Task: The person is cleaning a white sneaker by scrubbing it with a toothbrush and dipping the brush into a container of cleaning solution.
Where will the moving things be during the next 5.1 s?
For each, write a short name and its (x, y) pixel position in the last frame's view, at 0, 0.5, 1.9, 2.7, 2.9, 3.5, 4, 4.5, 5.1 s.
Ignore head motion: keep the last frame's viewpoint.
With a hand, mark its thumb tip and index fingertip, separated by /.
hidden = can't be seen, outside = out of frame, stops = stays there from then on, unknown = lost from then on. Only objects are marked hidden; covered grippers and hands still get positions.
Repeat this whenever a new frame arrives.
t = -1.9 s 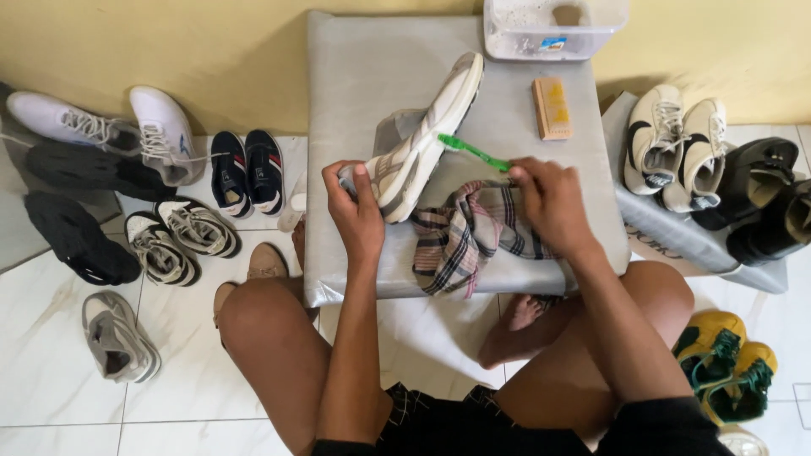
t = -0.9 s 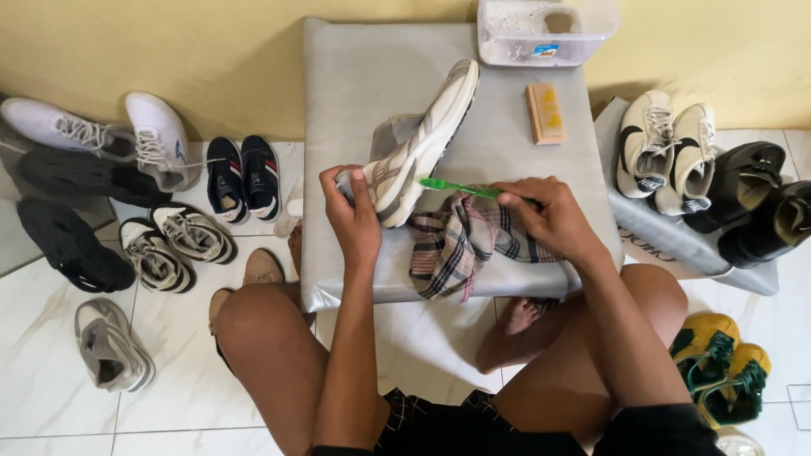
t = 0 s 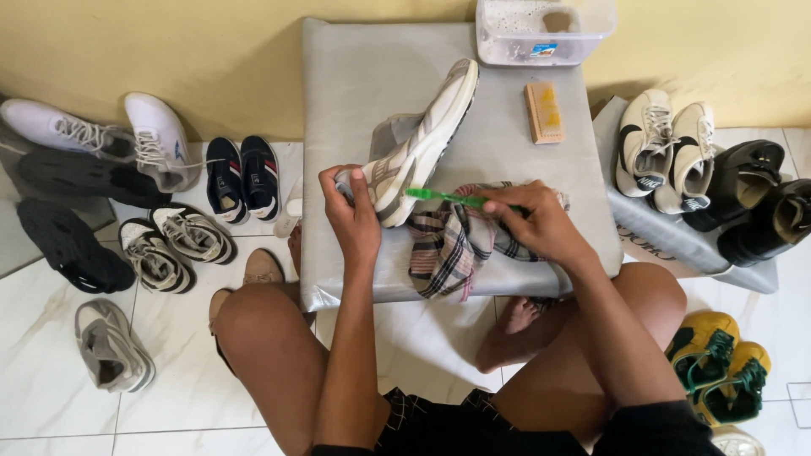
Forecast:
green toothbrush: (461, 200) (488, 158) (476, 171) (486, 152) (503, 122) (490, 137) (503, 107) (491, 119) (506, 104)
right hand: (484, 204)/(473, 203) (506, 173)/(503, 171) (503, 190)/(492, 186) (514, 169)/(507, 172) (529, 143)/(524, 137) (528, 146)/(515, 145) (528, 127)/(522, 124) (517, 131)/(515, 129) (537, 124)/(531, 120)

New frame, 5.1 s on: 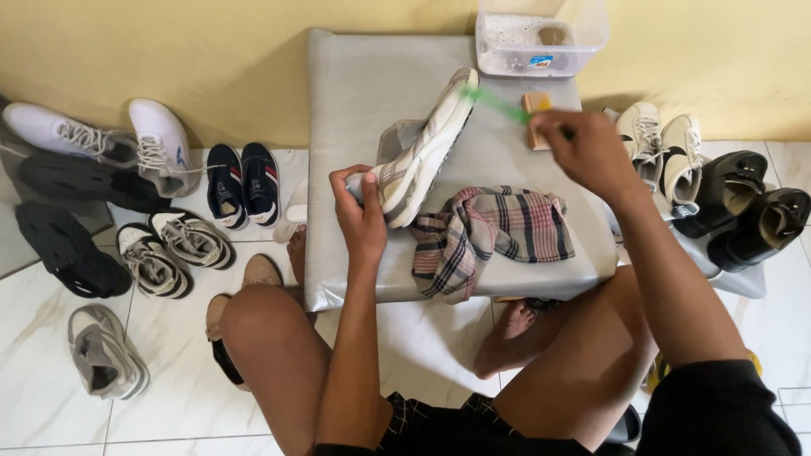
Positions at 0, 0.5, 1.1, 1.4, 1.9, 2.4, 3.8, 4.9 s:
green toothbrush: (509, 110) (497, 136) (494, 153) (477, 171) (484, 157) (469, 183) (485, 158) (471, 172)
right hand: (539, 129)/(533, 126) (522, 152)/(514, 143) (522, 172)/(513, 161) (494, 190)/(487, 181) (507, 177)/(502, 164) (508, 204)/(491, 196) (507, 176)/(508, 174) (497, 188)/(490, 176)

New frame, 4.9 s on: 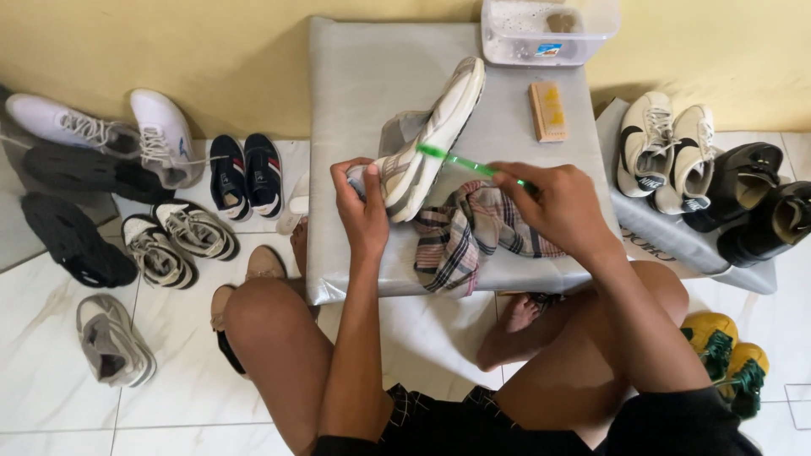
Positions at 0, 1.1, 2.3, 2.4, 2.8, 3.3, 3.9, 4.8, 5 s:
green toothbrush: (473, 166) (491, 161) (493, 166) (473, 206) (497, 159) (476, 188) (588, 27) (598, 5) (571, 21)
right hand: (499, 183)/(492, 169) (520, 183)/(508, 171) (517, 179)/(506, 182) (501, 206)/(492, 217) (521, 176)/(511, 180) (503, 201)/(492, 202) (618, 24)/(610, 22) (604, 15)/outside (586, 44)/(582, 67)

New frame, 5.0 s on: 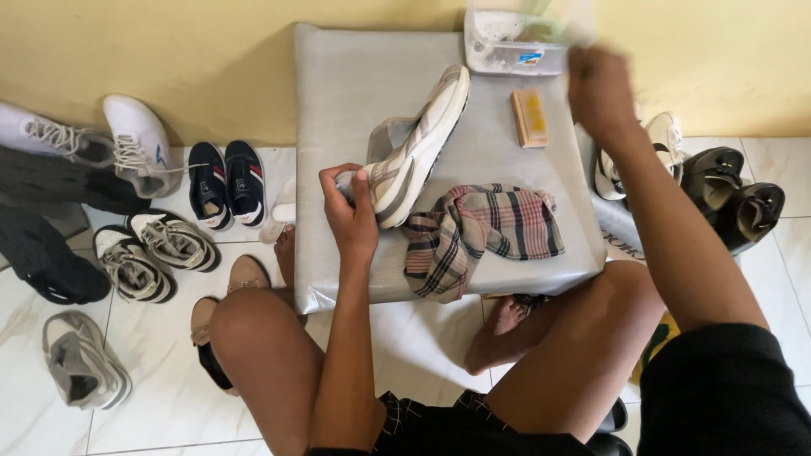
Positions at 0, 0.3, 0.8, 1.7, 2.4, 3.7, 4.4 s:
green toothbrush: (558, 33) (563, 37) (548, 42) (483, 151) (484, 143) (497, 127) (486, 148)
right hand: (572, 56)/(568, 78) (570, 61)/(571, 30) (562, 76)/(562, 85) (502, 167)/(494, 152) (511, 159)/(500, 147) (520, 145)/(513, 127) (514, 163)/(501, 152)

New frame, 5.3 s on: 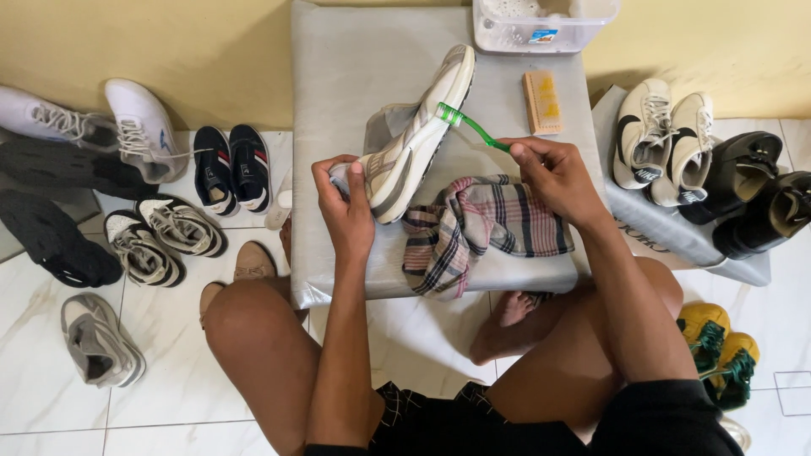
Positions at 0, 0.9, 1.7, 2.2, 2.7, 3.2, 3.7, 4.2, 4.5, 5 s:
green toothbrush: (485, 136) (502, 115) (475, 153) (474, 153) (482, 128) (497, 114) (474, 152) (470, 174) (463, 185) (473, 165)
right hand: (516, 152)/(499, 143) (522, 145)/(520, 130) (505, 165)/(488, 150) (501, 169)/(488, 151) (492, 166)/(479, 144) (498, 162)/(483, 145) (500, 169)/(484, 155) (497, 189)/(480, 172) (492, 200)/(471, 185) (500, 186)/(488, 182)

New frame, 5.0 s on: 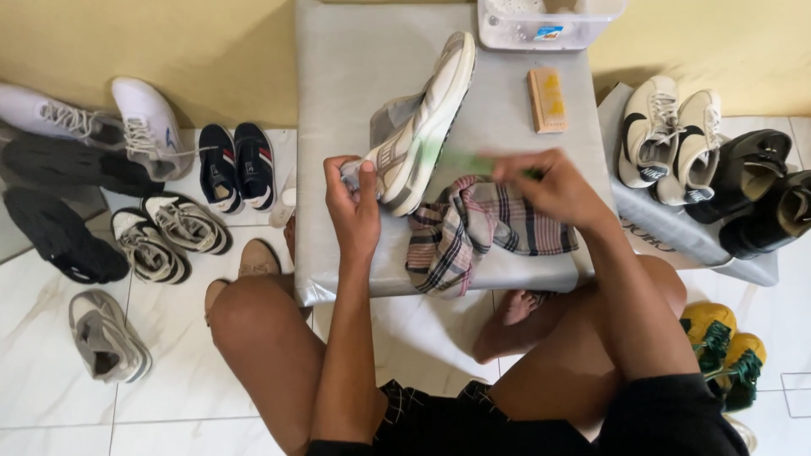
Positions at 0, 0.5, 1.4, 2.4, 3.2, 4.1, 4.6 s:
green toothbrush: (475, 162) (488, 116) (513, 99) (488, 128) (519, 86) (490, 123) (494, 116)
right hand: (502, 183)/(490, 178) (521, 137)/(501, 129) (529, 126)/(526, 101) (511, 150)/(504, 135) (541, 120)/(539, 96) (519, 144)/(502, 131) (518, 139)/(504, 130)

